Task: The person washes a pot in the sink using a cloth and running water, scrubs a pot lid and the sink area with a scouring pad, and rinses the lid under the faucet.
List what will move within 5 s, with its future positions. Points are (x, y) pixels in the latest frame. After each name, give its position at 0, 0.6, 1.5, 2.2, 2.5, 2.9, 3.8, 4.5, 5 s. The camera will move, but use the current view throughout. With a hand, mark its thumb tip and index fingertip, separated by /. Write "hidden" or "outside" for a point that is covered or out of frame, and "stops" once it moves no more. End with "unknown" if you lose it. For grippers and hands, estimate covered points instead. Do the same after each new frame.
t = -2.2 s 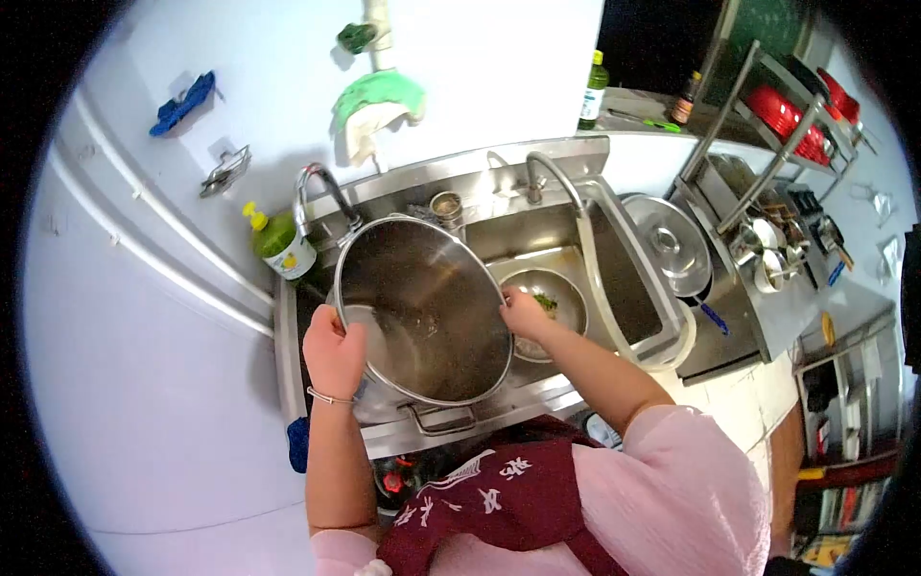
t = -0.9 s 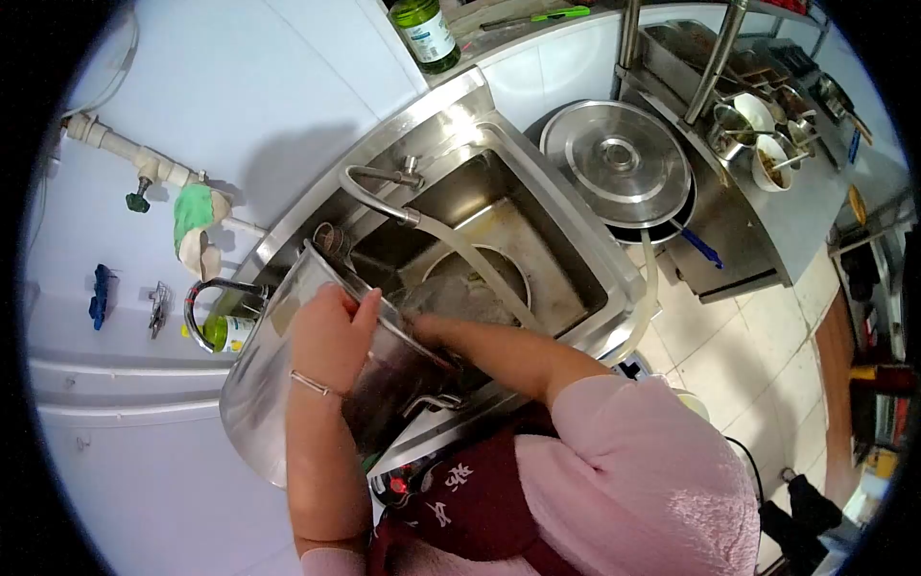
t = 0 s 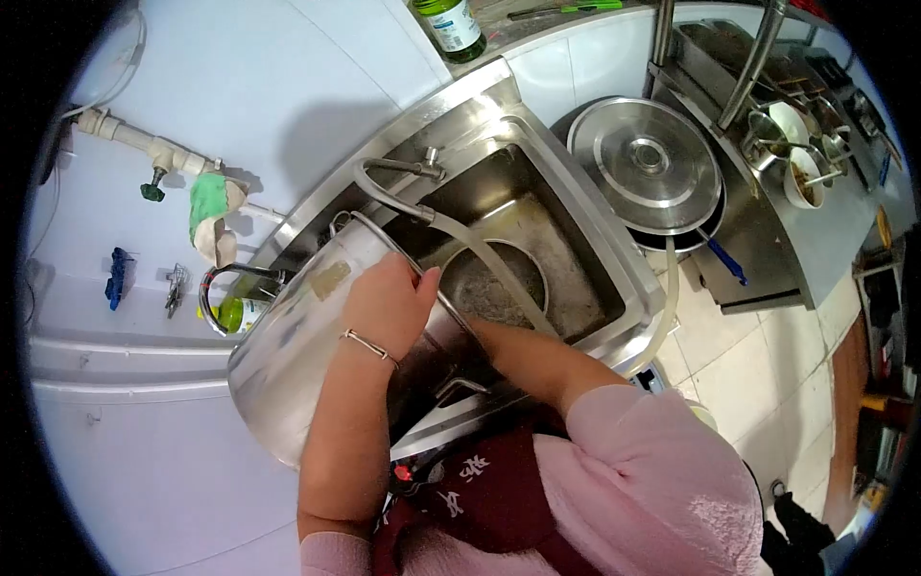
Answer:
large stainless steel stockpot: (353, 346) (352, 362) (295, 451) (773, 527) (771, 483) (754, 411) (712, 343) (694, 339) (680, 348)
left hand: (433, 270)/(405, 286) (372, 343)/(349, 356) (171, 495)/(171, 481) outside (472, 518)/(479, 502) (500, 439)/(491, 398) (507, 428)/(493, 381) (509, 423)/(506, 380) (527, 419)/(521, 376)
right hand: (422, 329)/(420, 318) (428, 343)/(427, 332) (411, 501)/(411, 492) outside (724, 562)/(727, 563) (735, 479)/(744, 472) (713, 387)/(726, 382) (690, 370)/(700, 374) (667, 379)/(670, 380)

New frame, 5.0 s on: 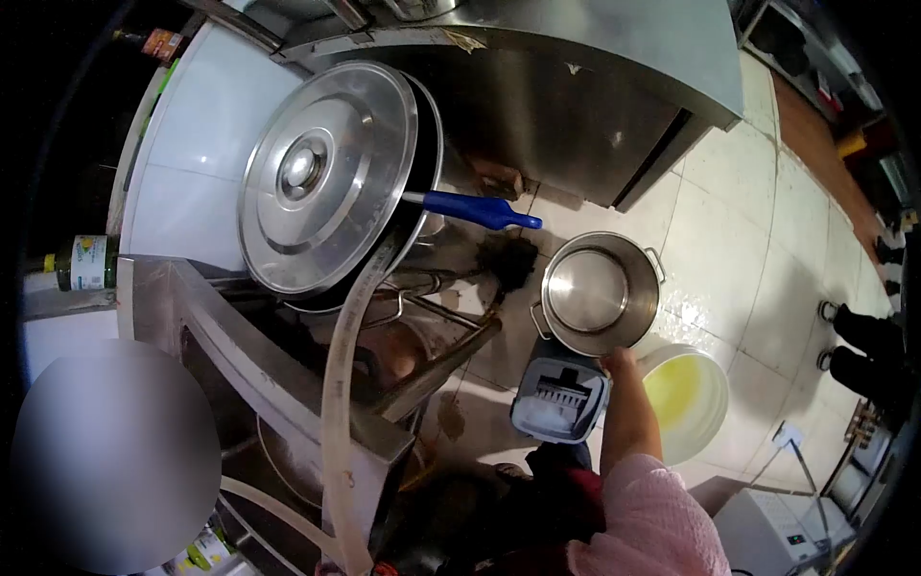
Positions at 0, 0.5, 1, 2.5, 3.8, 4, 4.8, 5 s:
large round steel pot lid: (324, 176) (324, 176) (324, 176) (300, 171) (146, 519) (204, 561) outside outside
left hand: outside/(320, 559) outside/(314, 566) outside outside outside outside outside outside
right hand: (606, 345)/(612, 342) (545, 337)/(542, 332) (609, 397)/(606, 383) (335, 185)/(344, 202) unknown

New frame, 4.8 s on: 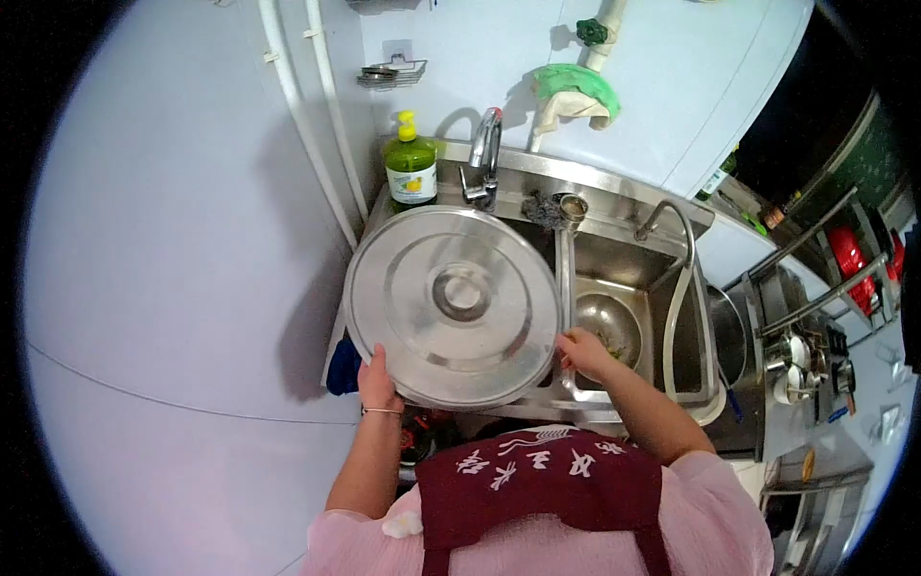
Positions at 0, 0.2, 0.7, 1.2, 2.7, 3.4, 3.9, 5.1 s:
large round steel pot lid: (455, 304) (442, 301) (443, 300) (454, 302) (459, 312) (464, 284) (464, 284) (474, 294)
steel wool scouring pad: (541, 210) (541, 210) (541, 210) (537, 200) (429, 164) (421, 155) (417, 148) (523, 298)
left hand: (378, 344)/(381, 336) (379, 340)/(381, 332) (386, 349)/(386, 345) (403, 339)/(397, 335) (405, 331)/(412, 335) (395, 133)/(405, 101) (387, 137)/(409, 110) (426, 318)/(424, 321)
right hand: (558, 335)/(558, 343) (559, 302)/(562, 296) (478, 185)/(483, 185) (543, 211)/(539, 198) (442, 161)/(431, 159) (434, 149)/(420, 150) (430, 142)/(422, 143) (534, 289)/(530, 284)

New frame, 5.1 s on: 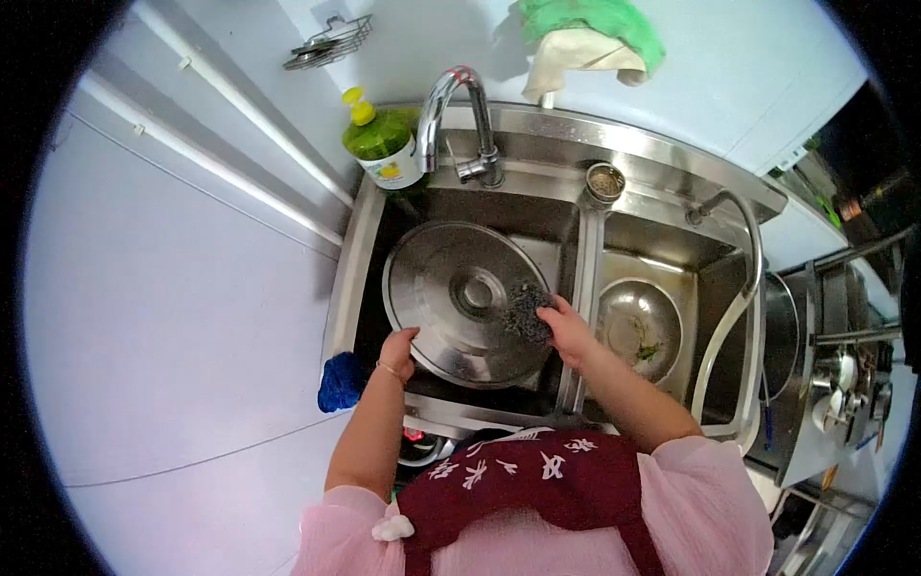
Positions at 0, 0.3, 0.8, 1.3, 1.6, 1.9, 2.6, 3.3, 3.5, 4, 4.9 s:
large round steel pot lid: (469, 302) (485, 304) (444, 313) (430, 316) (481, 324) (541, 351) (552, 309) (544, 317) (543, 315) (555, 316) (537, 323)
steel wool scouring pad: (527, 312) (441, 317) (391, 307) (336, 310) (358, 365) (536, 265) (552, 369) (527, 381) (593, 343) (521, 406) (457, 365)
left hand: (417, 327)/(419, 325) (440, 350)/(438, 320) (406, 381)/(407, 352) (376, 404)/(372, 363) (387, 409)/(392, 380) (458, 383)/(466, 367) (463, 336)/(475, 330) (463, 356)/(473, 351) (462, 355)/(473, 350) (468, 350)/(477, 348) (425, 352)/(463, 339)
right hand: (536, 310)/(537, 294) (446, 331)/(436, 298) (395, 303)/(382, 278) (351, 328)/(334, 309) (370, 379)/(345, 362) (528, 281)/(525, 257) (558, 392)/(545, 374) (553, 389)/(540, 369) (596, 361)/(592, 339) (548, 416)/(520, 408) (475, 382)/(451, 370)

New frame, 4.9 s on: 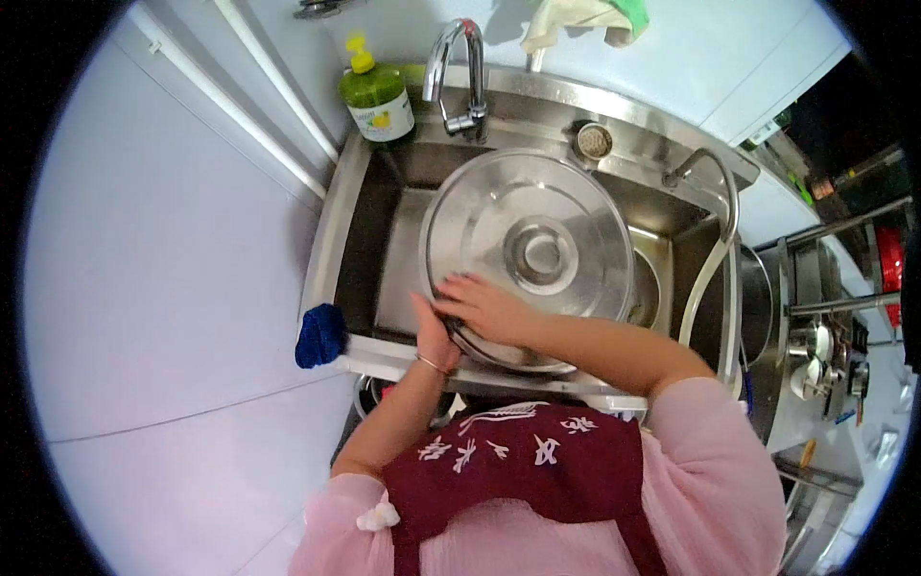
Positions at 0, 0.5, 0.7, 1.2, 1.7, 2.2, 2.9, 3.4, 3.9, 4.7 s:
large round steel pot lid: (528, 258) (528, 264) (529, 261) (534, 264) (532, 264) (529, 265) (523, 255) (526, 262) (525, 261) (524, 277)
steel wool scouring pad: (448, 302) (496, 177) (463, 184) (476, 235) (510, 246) (563, 247) (537, 277) (531, 275) (546, 236) (546, 196)
left hand: (414, 292)/(451, 282) (449, 302)/(442, 295) (447, 295)/(441, 290) (441, 285)/(440, 282) (441, 278)/(439, 276) (434, 278)/(434, 278) (437, 291)/(434, 287) (434, 289)/(428, 283) (433, 289)/(428, 283) (424, 299)/(422, 297)
right hand: (466, 321)/(442, 307) (493, 191)/(486, 171) (471, 205)/(459, 183) (498, 243)/(485, 216) (525, 248)/(521, 231) (567, 255)/(569, 247) (544, 275)/(540, 270) (534, 280)/(532, 270) (556, 249)/(555, 241) (554, 206)/(552, 188)

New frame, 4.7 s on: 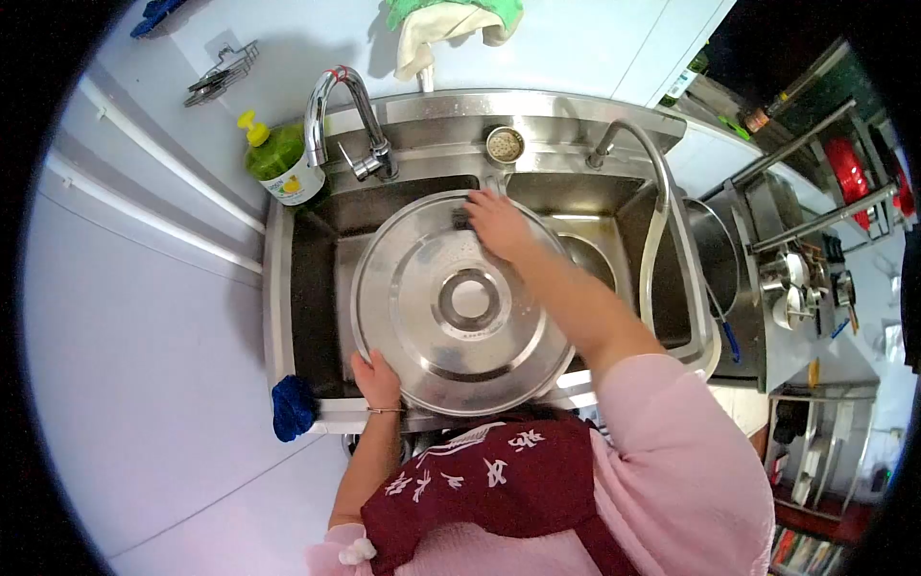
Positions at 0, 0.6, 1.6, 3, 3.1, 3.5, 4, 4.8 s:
large round steel pot lid: (463, 302) (463, 304) (469, 303) (471, 296) (470, 298) (467, 300) (466, 292) (415, 301)
steel wool scouring pad: (465, 217) (408, 232) (462, 391) (371, 309) (383, 257) (533, 257) (489, 211) (564, 245)
left hand: (374, 350)/(372, 348) (373, 346)/(368, 346) (372, 347)/(368, 354) (372, 344)/(370, 348) (379, 346)/(370, 347) (369, 346)/(367, 343) (373, 334)/(367, 325) (320, 350)/(321, 343)
right hand: (475, 225)/(469, 208) (420, 247)/(410, 232) (489, 413)/(463, 402) (386, 315)/(367, 293) (397, 266)/(385, 243) (535, 269)/(534, 242) (495, 224)/(495, 200) (562, 252)/(556, 232)

